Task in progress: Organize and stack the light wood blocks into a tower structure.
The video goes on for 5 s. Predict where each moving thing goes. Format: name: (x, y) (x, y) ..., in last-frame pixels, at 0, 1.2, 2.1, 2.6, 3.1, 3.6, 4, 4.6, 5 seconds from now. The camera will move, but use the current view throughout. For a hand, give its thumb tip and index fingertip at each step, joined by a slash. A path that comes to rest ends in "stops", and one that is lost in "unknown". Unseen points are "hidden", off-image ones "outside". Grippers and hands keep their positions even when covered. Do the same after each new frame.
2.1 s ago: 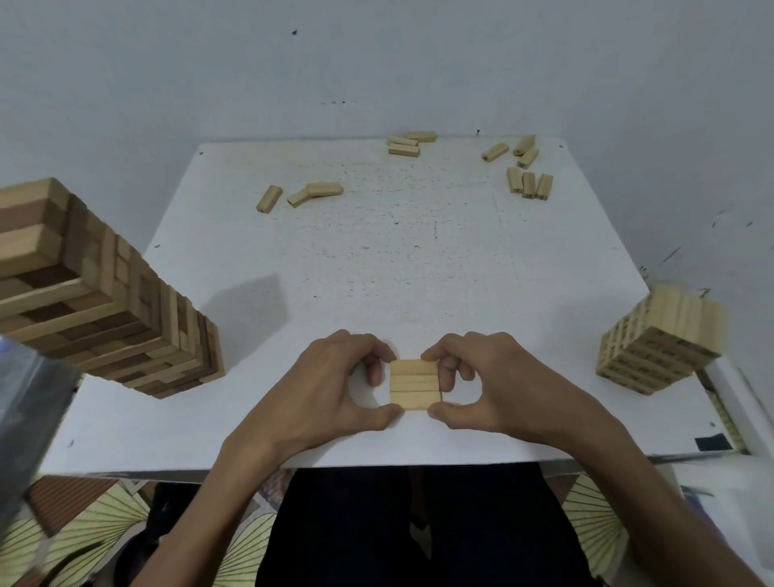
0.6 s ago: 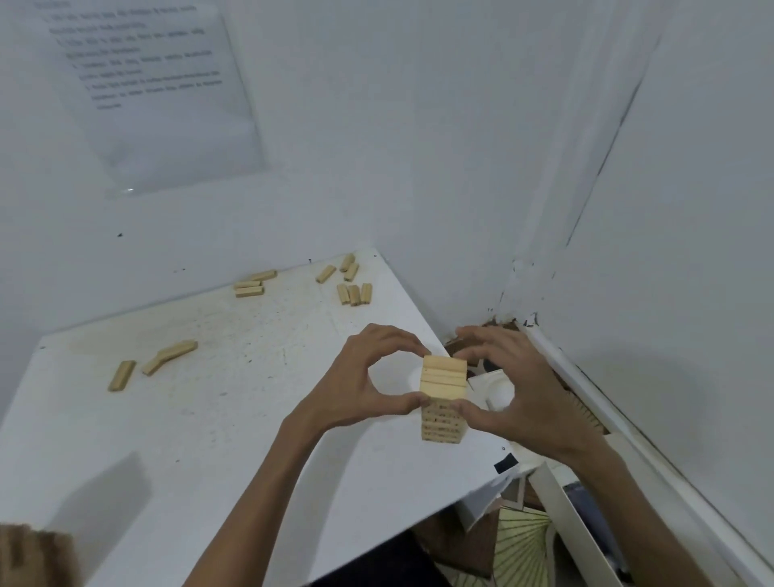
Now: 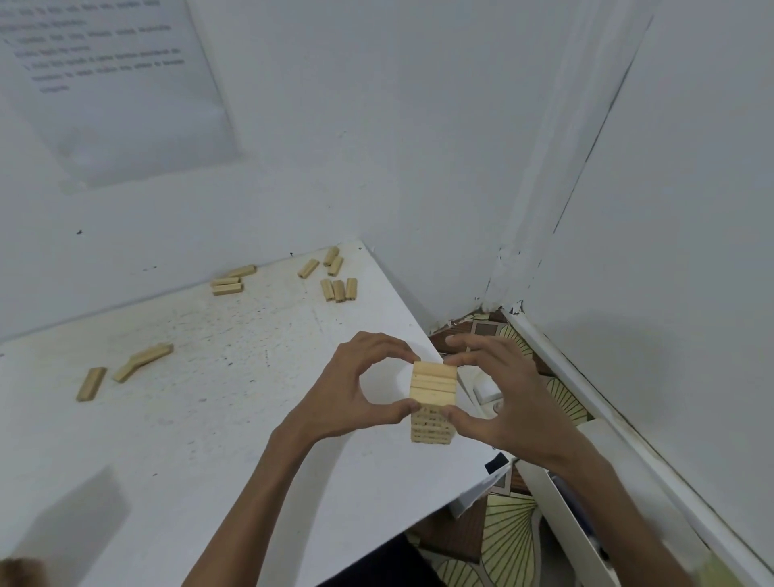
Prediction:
light wood block: (92, 384) (92, 384) (92, 384) (92, 384) (92, 384) (92, 384) (92, 384) (136, 399) (170, 411)
light wood block: (126, 372) (126, 372) (126, 372) (126, 372) (126, 372) (126, 372) (126, 370) (126, 367) (190, 404)
light wood block: (152, 355) (152, 355) (152, 355) (152, 355) (152, 355) (152, 355) (152, 355) (154, 351) (236, 406)
left hand: (418, 399)/(416, 357) (419, 407)/(412, 352) (416, 403)/(414, 357) (418, 405)/(414, 362) (389, 401)/(388, 353) (267, 369)/(252, 342) (168, 376)/(147, 353) (124, 370)/(123, 364) (195, 416)/(180, 394)
right hand: (441, 411)/(445, 361) (443, 417)/(451, 348) (449, 416)/(450, 361) (447, 415)/(448, 361) (441, 417)/(446, 352) (289, 390)/(314, 341) (210, 370)/(229, 351) (158, 355)/(164, 345) (245, 410)/(241, 395)

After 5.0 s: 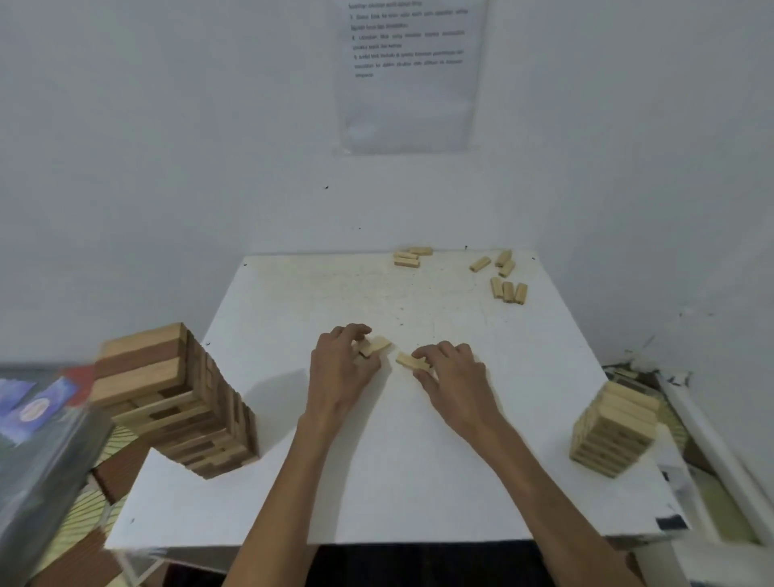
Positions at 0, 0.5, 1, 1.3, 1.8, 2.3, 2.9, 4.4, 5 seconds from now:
light wood block: (360, 346) (417, 448) (430, 451) (434, 456) (427, 455) (428, 457) (433, 458) (463, 450) (638, 410)
light wood block: (376, 346) (434, 442) (423, 433) (427, 430) (418, 441) (416, 449) (419, 456) (446, 447) (611, 401)
light wood block: (411, 362) (449, 465) (438, 463) (438, 468) (437, 464) (440, 463) (446, 458) (479, 452) (658, 419)
left hand: (377, 358)/(370, 336) (432, 460)/(429, 452) (441, 478)/(430, 457) (441, 483)/(429, 463) (450, 486)/(430, 422) (419, 474)/(431, 418) (430, 484)/(430, 434) (461, 480)/(458, 427) (619, 431)/(629, 380)
right hand: (418, 368)/(415, 355) (460, 467)/(450, 433) (448, 465)/(435, 436) (446, 468)/(428, 414) (441, 461)/(435, 414) (426, 487)/(435, 430) (435, 482)/(431, 435) (468, 482)/(467, 428) (646, 447)/(640, 388)

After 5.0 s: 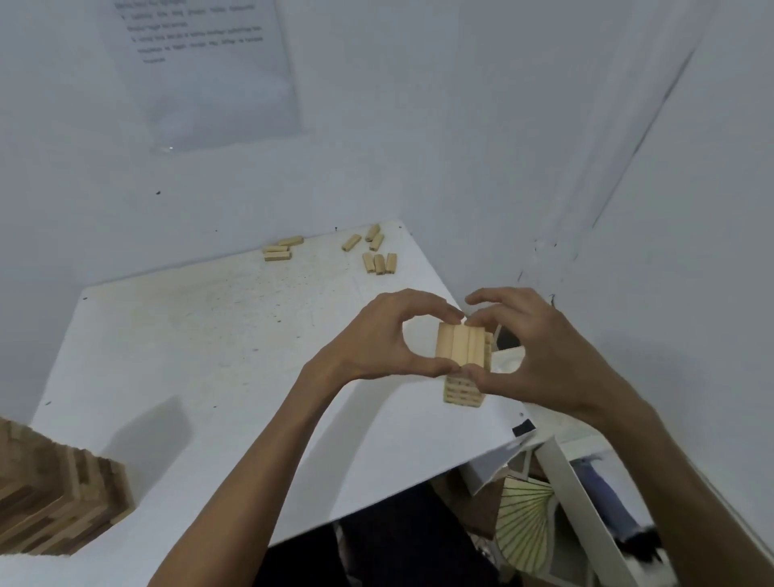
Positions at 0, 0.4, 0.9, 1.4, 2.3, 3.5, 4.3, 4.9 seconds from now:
light wood block: (445, 343) (461, 337) (461, 338) (460, 340) hidden hidden hidden hidden
light wood block: (476, 347) (488, 345) (488, 346) (487, 348) hidden hidden (493, 342) (493, 342)
pair of light wood blocks: (277, 253) (277, 253) (277, 253) (277, 253) (277, 253) (277, 265) (289, 408) (299, 425)
light wood block: (290, 241) (290, 241) (290, 241) (290, 241) (290, 241) (302, 255) (325, 417) (318, 434)
left hand: (453, 366)/(457, 321) (470, 356)/(473, 316) (473, 356)/(474, 319) (471, 357)/(471, 320) (345, 305)/(341, 286) (280, 263)/(268, 258) (299, 418)/(285, 398) (315, 446)/(301, 406)
right hand: (468, 374)/(467, 325) (480, 364)/(481, 323) (479, 365)/(480, 325) (477, 365)/(480, 326) (376, 298)/(395, 270) (303, 253)/(308, 247) (327, 420)/(320, 412) (323, 432)/(312, 382)

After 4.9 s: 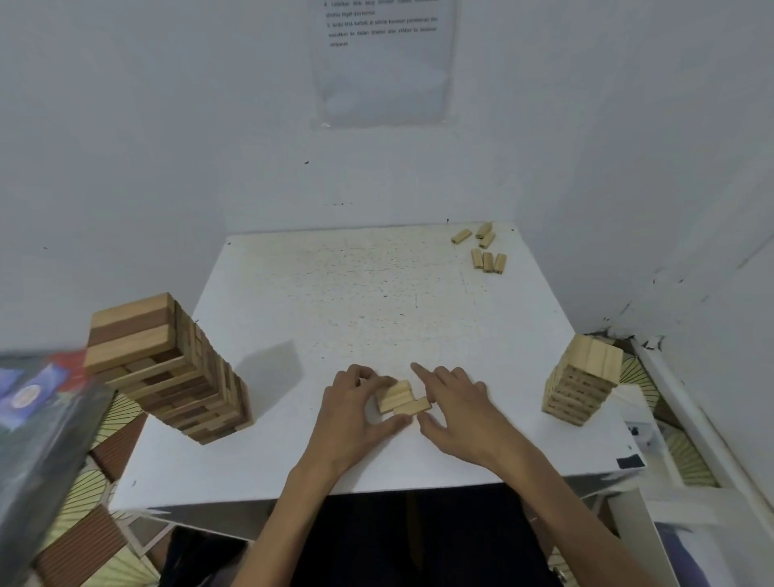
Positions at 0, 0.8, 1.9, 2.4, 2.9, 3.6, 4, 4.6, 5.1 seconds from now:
pair of light wood blocks: (395, 395) (405, 402) (404, 405) (404, 404) (404, 404) (403, 406) (420, 391) (536, 343) (599, 338)
light wood block: (412, 408) (406, 421) (405, 424) (405, 423) (405, 423) (404, 425) (417, 411) (533, 365) (596, 357)
left hand: (412, 418)/(399, 378) (407, 424)/(399, 388) (399, 429)/(397, 390) (399, 428)/(394, 389) (393, 430)/(393, 398) (397, 435)/(392, 395) (403, 419)/(407, 373) (510, 366)/(519, 318) (577, 356)/(584, 318)
right hand: (418, 408)/(414, 359) (413, 425)/(413, 398) (413, 428)/(411, 398) (414, 428)/(412, 399) (414, 426)/(411, 395) (417, 433)/(415, 396) (432, 427)/(436, 378) (548, 384)/(557, 329) (609, 376)/(617, 331)

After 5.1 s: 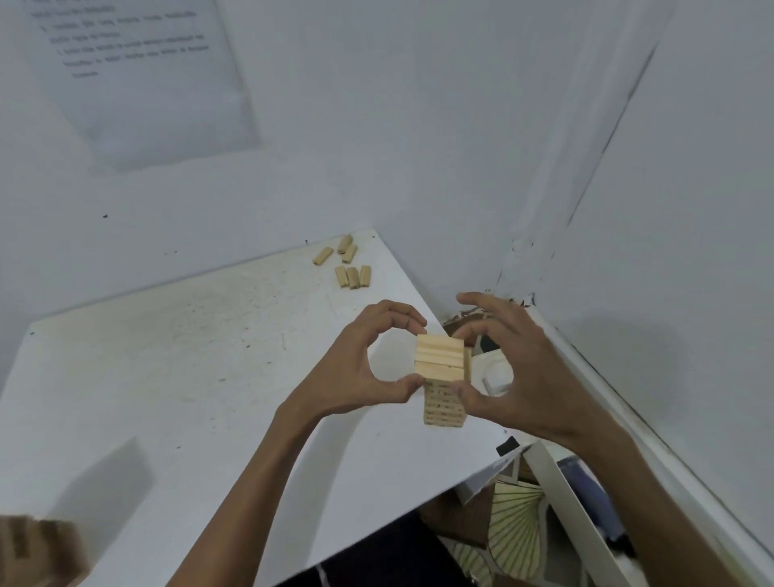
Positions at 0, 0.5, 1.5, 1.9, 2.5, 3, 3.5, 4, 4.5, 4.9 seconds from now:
light wood block: (323, 255) (323, 255) (323, 255) (323, 255) (323, 255) (323, 255) (323, 255) (326, 254) (324, 269) (283, 333)
pair of light wood blocks: (347, 277) (347, 277) (347, 277) (347, 277) (347, 277) (347, 277) (347, 277) (348, 279) (343, 289) (321, 346)
left hand: (423, 376)/(424, 334) (432, 378)/(431, 335) (432, 375)/(433, 336) (433, 374)/(433, 336) (432, 382)/(427, 325) (365, 339)/(362, 317) (316, 333)/(298, 296) (329, 279)/(324, 252) (305, 277)/(315, 277) (275, 347)/(273, 327)
right hand: (454, 388)/(455, 338) (457, 387)/(461, 339) (459, 390)/(463, 340) (458, 389)/(464, 339) (454, 392)/(464, 323) (411, 362)/(428, 322) (316, 332)/(327, 327) (346, 287)/(357, 273) (333, 303)/(351, 300) (316, 361)/(329, 337)

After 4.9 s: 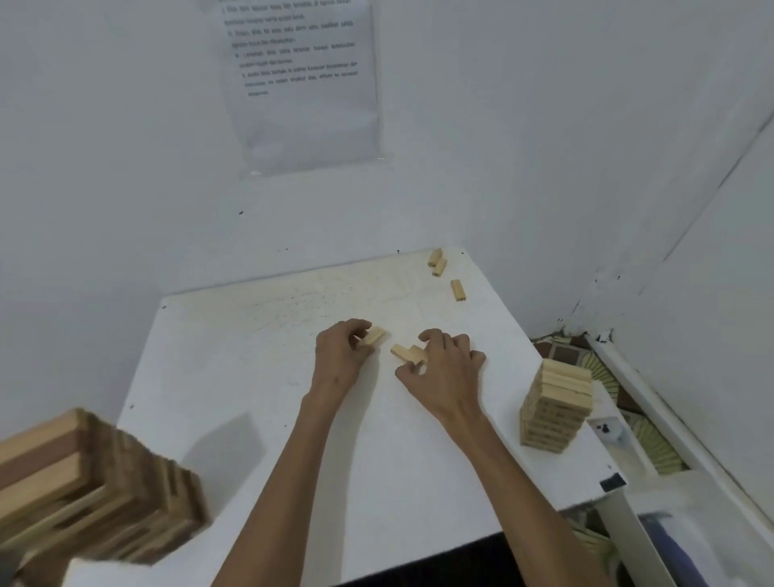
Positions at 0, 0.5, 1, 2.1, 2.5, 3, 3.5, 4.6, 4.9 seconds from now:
light wood block: (373, 338) (364, 452) (363, 455) (371, 472) (372, 474) (370, 471) (371, 474) (391, 442) (449, 402)
pair of light wood blocks: (410, 355) (399, 473) (396, 472) (391, 471) (392, 472) (393, 471) (393, 472) (416, 443) (476, 405)
left hand: (370, 350)/(369, 331) (355, 472)/(360, 472) (385, 500)/(365, 439) (385, 499)/(382, 449) (385, 504)/(379, 459) (385, 503)/(372, 439) (387, 501)/(378, 442) (407, 482)/(404, 424) (471, 442)/(467, 385)
right hand: (410, 369)/(422, 347) (405, 498)/(391, 435) (408, 490)/(397, 458) (389, 506)/(386, 447) (393, 504)/(386, 456) (392, 502)/(383, 454) (391, 502)/(382, 453) (414, 478)/(405, 422) (474, 440)/(468, 385)

